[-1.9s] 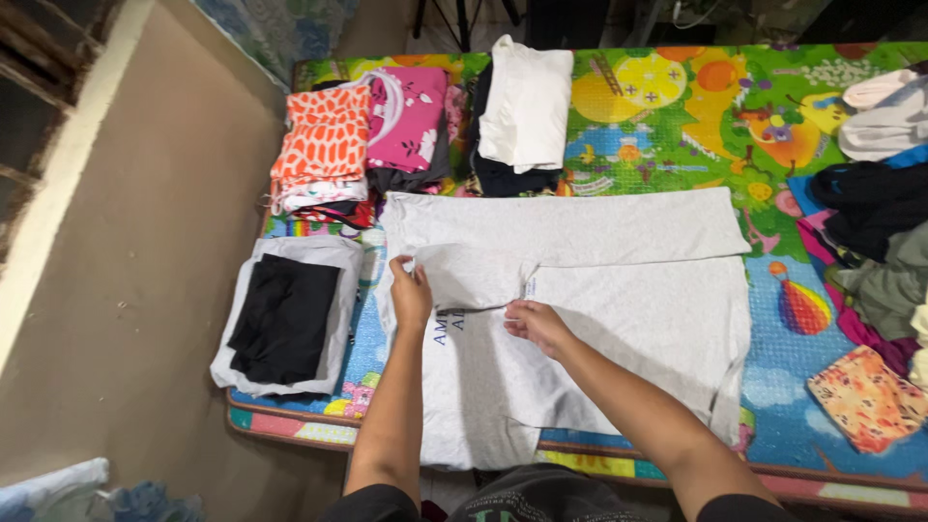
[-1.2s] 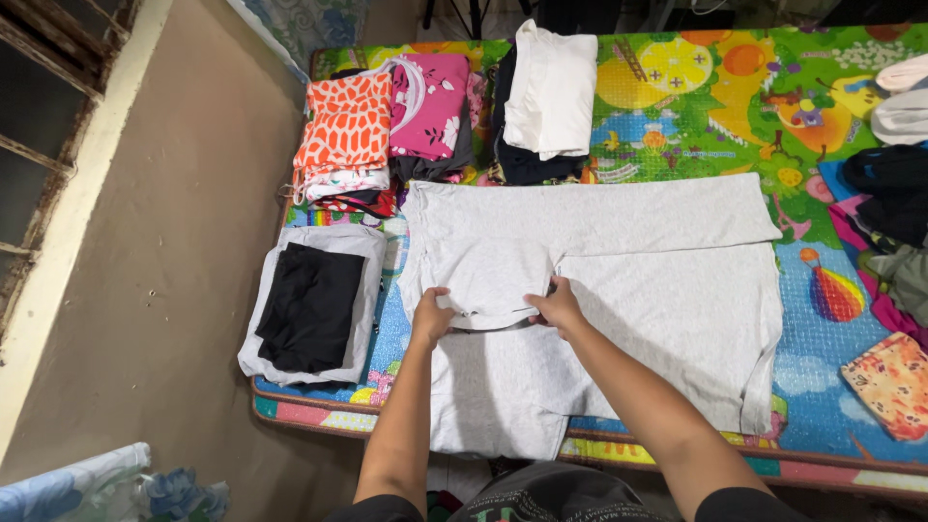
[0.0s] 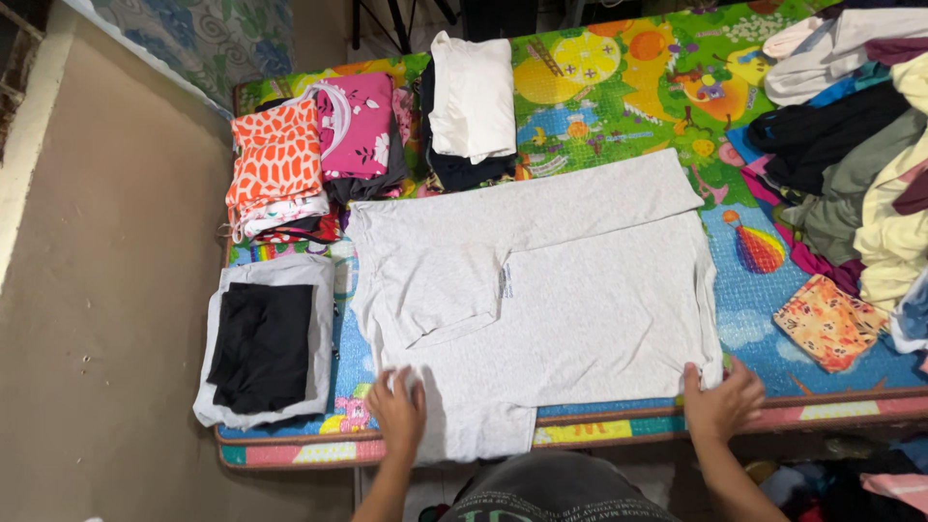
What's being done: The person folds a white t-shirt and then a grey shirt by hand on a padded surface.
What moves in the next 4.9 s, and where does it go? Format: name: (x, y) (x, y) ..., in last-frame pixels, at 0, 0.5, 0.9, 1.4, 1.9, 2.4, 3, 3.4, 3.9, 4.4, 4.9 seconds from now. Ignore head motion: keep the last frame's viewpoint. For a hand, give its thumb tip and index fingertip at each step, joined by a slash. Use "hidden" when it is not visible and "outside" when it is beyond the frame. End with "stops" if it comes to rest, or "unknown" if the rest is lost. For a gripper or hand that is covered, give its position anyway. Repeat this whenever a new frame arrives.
light grey printed t-shirt: (534, 290) (540, 301) (545, 304) (554, 312) (552, 313) (553, 314) (549, 309) (550, 310) (555, 309) (551, 283) (541, 257)
left hand: (418, 386)/(404, 370) (401, 425)/(390, 432) (398, 422)/(391, 428) (392, 421)/(389, 429) (393, 420)/(388, 428) (425, 449)/(412, 460) (432, 494)/(435, 496) (449, 514)/(424, 507) (437, 511)/(443, 503) (384, 413)/(388, 402) (368, 245)/(365, 231)
right hand: (687, 367)/(729, 361) (712, 387)/(719, 386) (754, 371)/(751, 370) (791, 360)/(791, 355) (769, 367)/(761, 359) (734, 416)/(740, 396) (748, 400)/(738, 382) (748, 404)/(735, 389) (750, 378)/(746, 370) (750, 295)/(743, 290) (713, 222)/(710, 213)

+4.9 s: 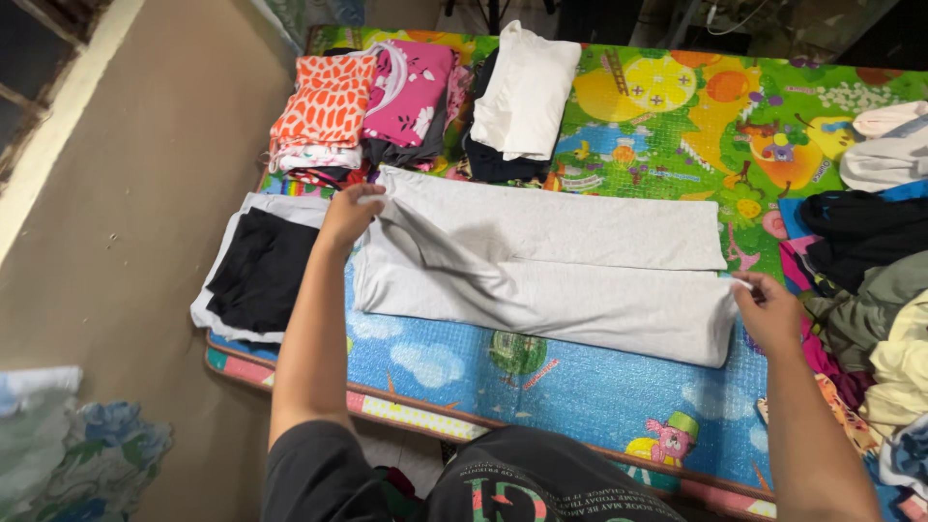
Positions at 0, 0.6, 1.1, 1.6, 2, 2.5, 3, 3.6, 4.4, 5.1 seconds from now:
light grey printed t-shirt: (544, 268) (548, 253) (545, 252) (541, 254) (543, 255) (544, 261) (544, 302) (546, 323) stops
left hand: (381, 207)/(383, 193) (391, 211)/(382, 175) (371, 280)/(365, 279) (359, 262)/(362, 262) (378, 281)/(363, 282) (373, 285)/(364, 291) (364, 330)/(355, 339) (372, 341)/(362, 335) (369, 337)/(358, 336) (375, 317)/(366, 319)
right hand: (735, 286)/(736, 276) (723, 258)/(729, 251) (696, 318)/(725, 329) (699, 324)/(711, 330) (696, 333)/(717, 341) (708, 338)/(730, 338) (720, 388)/(747, 386) (711, 378)/(730, 361) (732, 355)/(747, 356) (733, 347)/(745, 350)

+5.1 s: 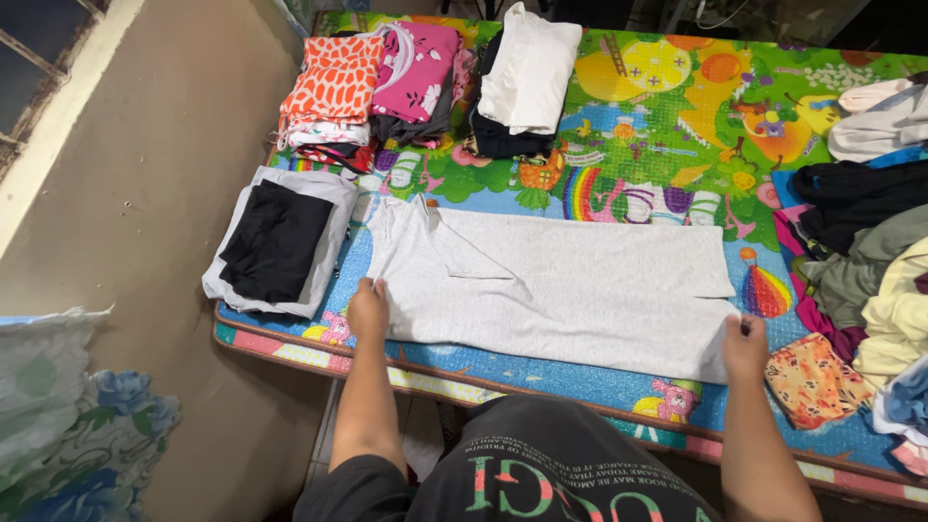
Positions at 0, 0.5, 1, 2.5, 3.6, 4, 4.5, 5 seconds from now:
left hand: (383, 283)/(374, 286) (385, 298)/(371, 305) (371, 309)/(360, 314) (402, 219)/(398, 235) (408, 223)/(396, 222) (395, 195)/(393, 200) (387, 186)/(377, 188) (390, 204)/(393, 179)
right hand: (728, 305)/(740, 309) (696, 338)/(740, 340) (732, 356)/(764, 342) (703, 277)/(726, 286) (713, 280)/(747, 274) (718, 280)/(716, 252) (724, 261)/(726, 238) (704, 253)/(705, 231)

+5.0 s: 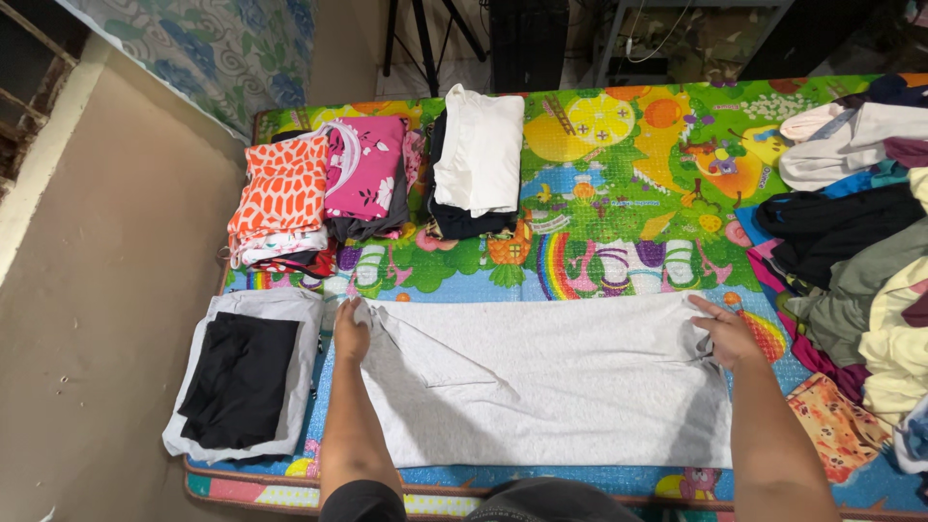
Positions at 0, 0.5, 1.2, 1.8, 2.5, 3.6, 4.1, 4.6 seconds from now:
light grey printed t-shirt: (539, 381) (535, 382) (532, 390) (532, 391) (534, 395) (539, 397) (531, 389) (556, 398)
left hand: (360, 322)/(359, 294) (362, 321)/(358, 293) (415, 400)/(403, 383) (445, 321)/(441, 310) (532, 410)/(513, 374) (707, 505)/(725, 489) (705, 487)/(707, 464) (746, 487)/(746, 473)
right hand: (691, 321)/(686, 296) (687, 329)/(677, 282) (650, 369)/(653, 340) (649, 428)/(656, 394) (694, 398)/(710, 377) (690, 327)/(697, 312) (697, 328)/(686, 309) (735, 332)/(722, 305)

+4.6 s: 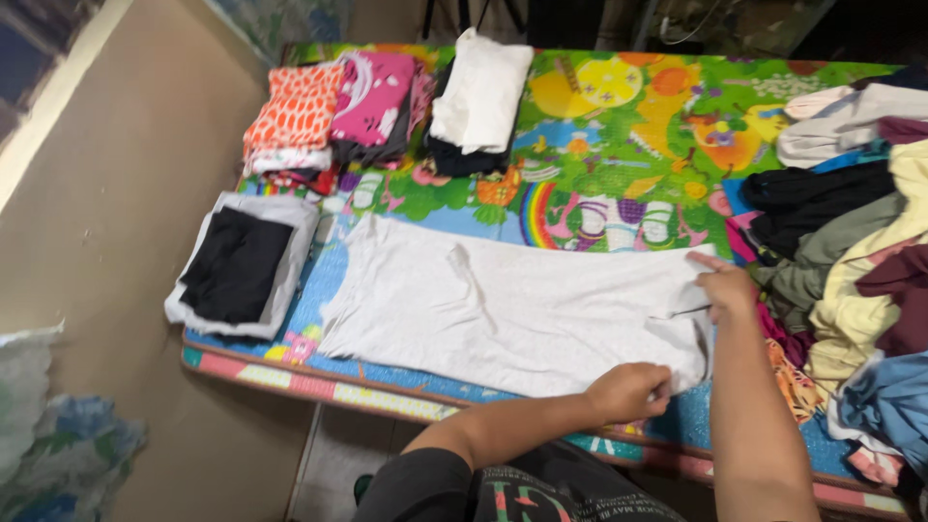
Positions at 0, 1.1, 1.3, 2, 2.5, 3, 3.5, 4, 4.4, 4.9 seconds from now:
light grey printed t-shirt: (515, 316) (413, 302) (418, 300) (425, 296) (442, 300) (427, 296) (427, 296) (432, 300) (429, 295) (465, 309)
left hand: (663, 406)/(666, 394) (342, 345)/(354, 295) (321, 339)/(332, 290) (326, 337)/(334, 303) (391, 366)/(402, 332) (415, 378)/(427, 340) (471, 400)/(487, 374) (511, 395)/(519, 381) (503, 379)/(506, 378) (501, 403)/(520, 388)
right hand: (697, 283)/(691, 257) (391, 216)/(383, 186) (374, 223)/(368, 191) (498, 232)/(503, 223) (505, 239)/(519, 230) (462, 292)/(453, 276) (476, 323)/(481, 297) (506, 263)/(501, 253) (510, 247)/(508, 240) (562, 259)/(562, 257)

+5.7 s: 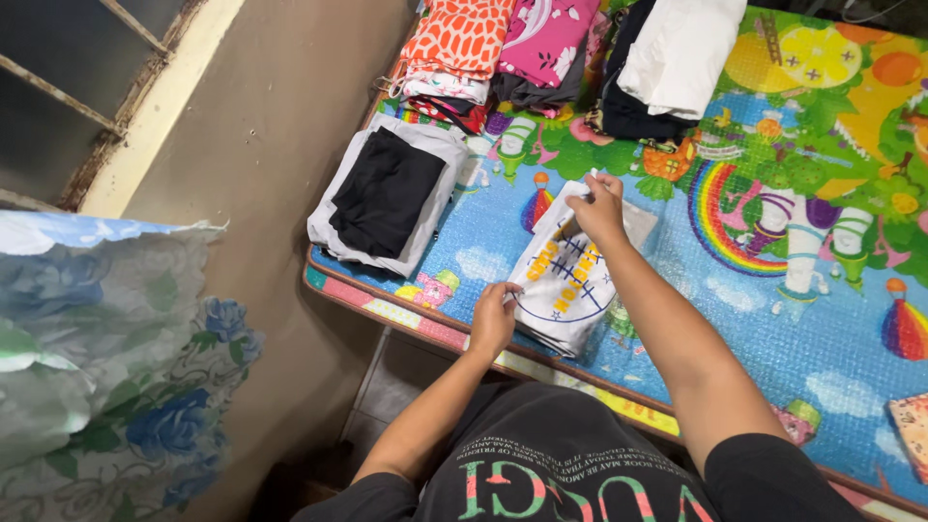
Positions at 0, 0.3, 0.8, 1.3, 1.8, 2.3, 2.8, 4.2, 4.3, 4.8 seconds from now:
light grey printed t-shirt: (577, 273) (574, 268) (569, 264) (569, 264) (576, 262) (610, 274) (705, 280) (740, 267) (739, 267) (799, 185)
left hand: (512, 302)/(515, 290) (510, 305)/(516, 288) (552, 365)/(575, 330) (559, 365)/(569, 324) (566, 334)/(572, 314) (647, 255)/(644, 228) (610, 247)/(603, 241) (768, 194)/(751, 180) (734, 177)/(722, 158) (625, 231)/(623, 219)
right hand: (569, 199)/(586, 177) (559, 249)/(560, 218) (553, 258)/(561, 228) (619, 232)/(637, 210) (631, 300)/(632, 246) (634, 280)/(622, 269) (772, 250)/(731, 252) (796, 249)/(757, 242) (823, 236)/(767, 239) (920, 132)/(864, 128)

